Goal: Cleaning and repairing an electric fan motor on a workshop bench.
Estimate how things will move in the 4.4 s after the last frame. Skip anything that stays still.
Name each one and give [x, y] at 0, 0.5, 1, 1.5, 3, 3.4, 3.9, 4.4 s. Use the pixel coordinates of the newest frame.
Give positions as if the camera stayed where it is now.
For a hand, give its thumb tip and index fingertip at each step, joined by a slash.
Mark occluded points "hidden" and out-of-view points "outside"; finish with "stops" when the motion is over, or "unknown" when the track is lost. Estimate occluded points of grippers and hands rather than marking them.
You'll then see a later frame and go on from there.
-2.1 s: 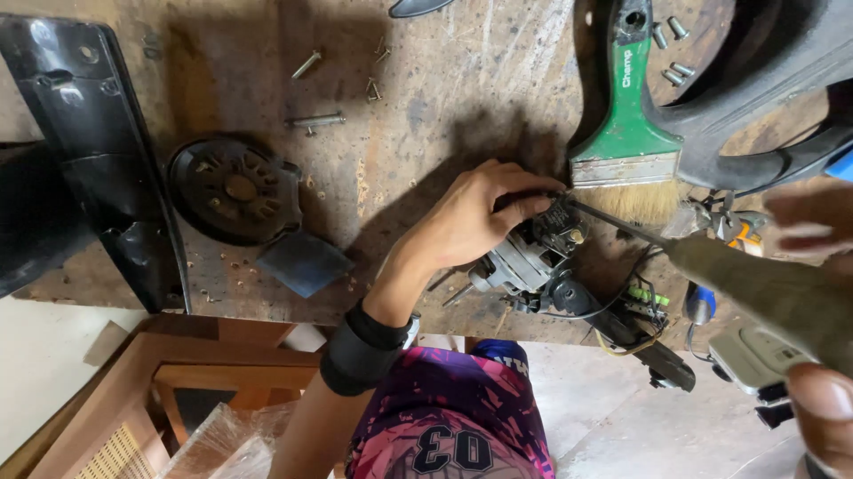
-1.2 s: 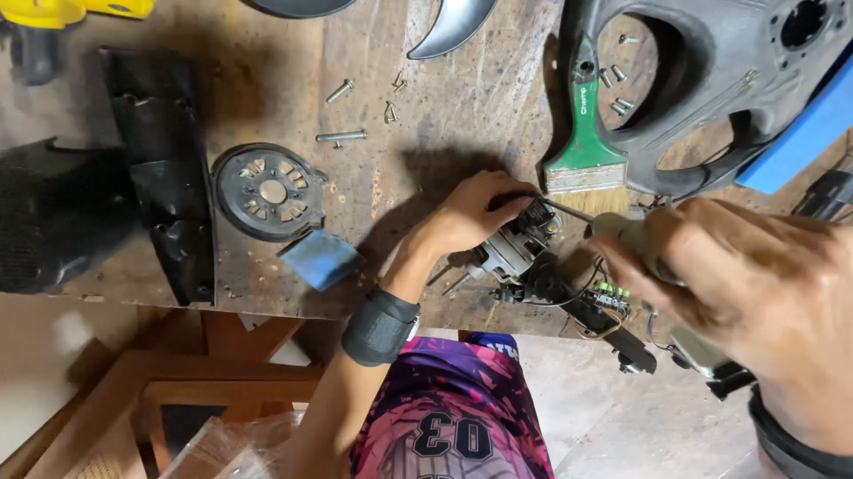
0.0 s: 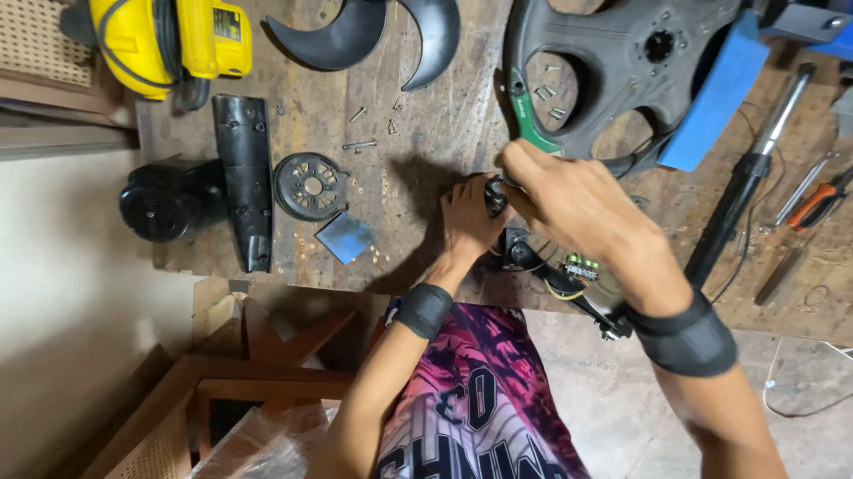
screwdriver with olive handle: [514, 189] [531, 219] [598, 233] [698, 278] [584, 240] [587, 246] [599, 247] [604, 247]
left hand: [518, 206]/[490, 176] [524, 211]/[495, 186] [522, 220]/[491, 186] [526, 237]/[492, 186] [478, 245]/[463, 228] [465, 237]/[458, 228] [463, 246]/[455, 237] [464, 249]/[454, 240]
right hand: [505, 195]/[522, 172] [520, 213]/[547, 186] [598, 242]/[631, 217] [699, 281]/[723, 262] [502, 235]/[520, 215] [512, 249]/[508, 218] [522, 248]/[492, 220] [528, 251]/[491, 224]

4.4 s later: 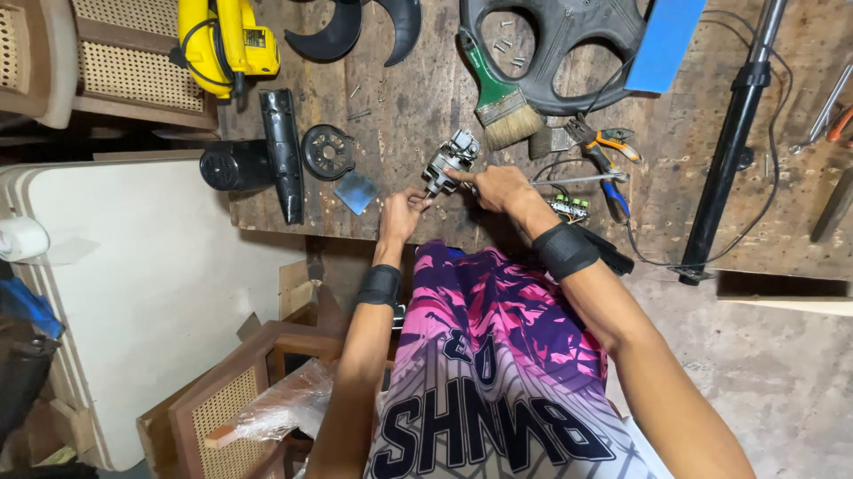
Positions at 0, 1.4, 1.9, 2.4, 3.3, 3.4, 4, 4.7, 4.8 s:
screwdriver with olive handle: [554, 181] [546, 188] [547, 190] [538, 190] [538, 191] [539, 189] [545, 191] [538, 196] [538, 191]
left hand: [429, 202]/[423, 196] [420, 196]/[421, 193] [420, 200]/[417, 196] [422, 204]/[415, 194] [419, 202]/[414, 196] [421, 202]/[414, 196] [420, 201]/[418, 197] [439, 149]/[429, 132] [447, 158]/[431, 130]
right hand: [483, 194]/[443, 170] [473, 197]/[438, 171] [475, 198]/[437, 170] [473, 200]/[435, 172] [471, 199]/[433, 171] [472, 199]/[435, 172] [477, 198]/[437, 170] [468, 202]/[433, 176] [464, 196]/[443, 174]

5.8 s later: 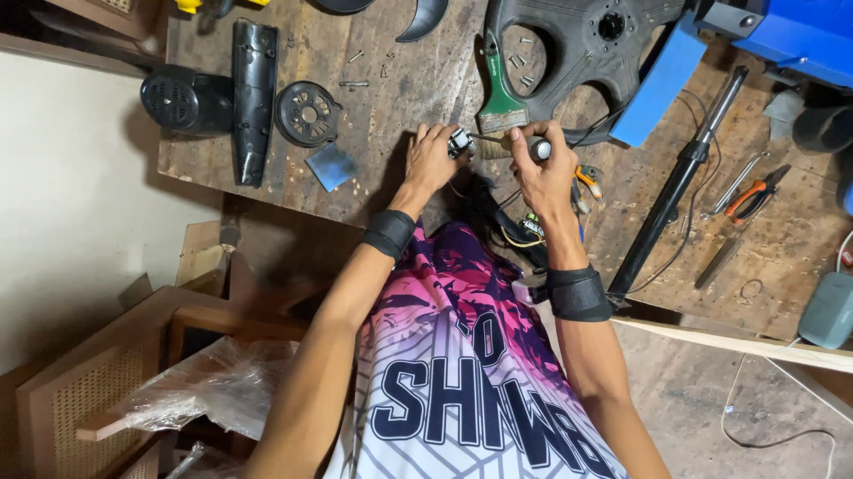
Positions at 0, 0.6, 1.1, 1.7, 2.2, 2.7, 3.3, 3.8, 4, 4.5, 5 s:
screwdriver with olive handle: [517, 144] [515, 143] [492, 140] [493, 139] [489, 134] [486, 133] [487, 130] [484, 126] stops
right hand: [513, 133]/[522, 137] [512, 130]/[521, 135] [482, 141]/[513, 128] [490, 141]/[512, 124] [491, 142]/[497, 124] [491, 151]/[482, 126] [496, 164]/[487, 136] [493, 159]/[485, 131] [492, 155]/[483, 125] [477, 140]/[484, 111] [484, 141]/[488, 110]

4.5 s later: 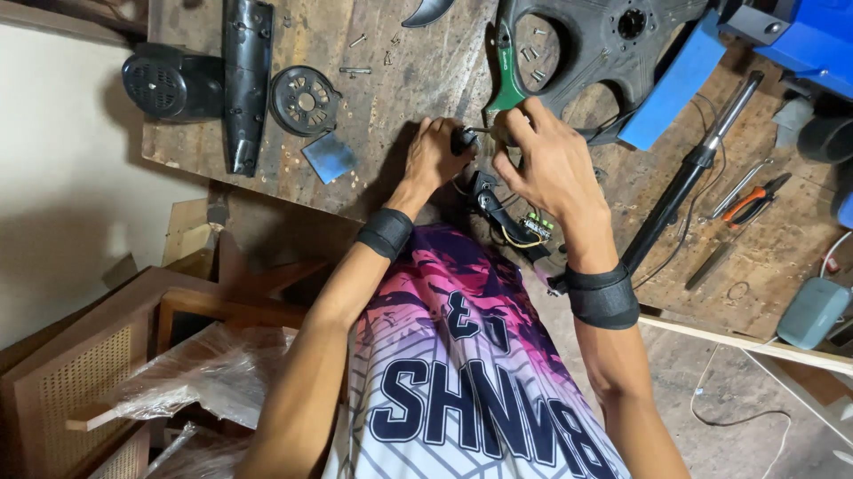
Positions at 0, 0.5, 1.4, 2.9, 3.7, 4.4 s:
screwdriver with olive handle: [500, 132] [502, 132] [506, 139] [530, 162] stops
left hand: [474, 150]/[457, 125] [464, 138]/[455, 123] [465, 140]/[460, 125] [471, 143]/[470, 127] stops
right hand: [496, 150]/[507, 120] [503, 153]/[511, 120] [504, 155]/[518, 123] [533, 168]/[554, 162] [526, 171]/[548, 165] [534, 172]/[552, 161]

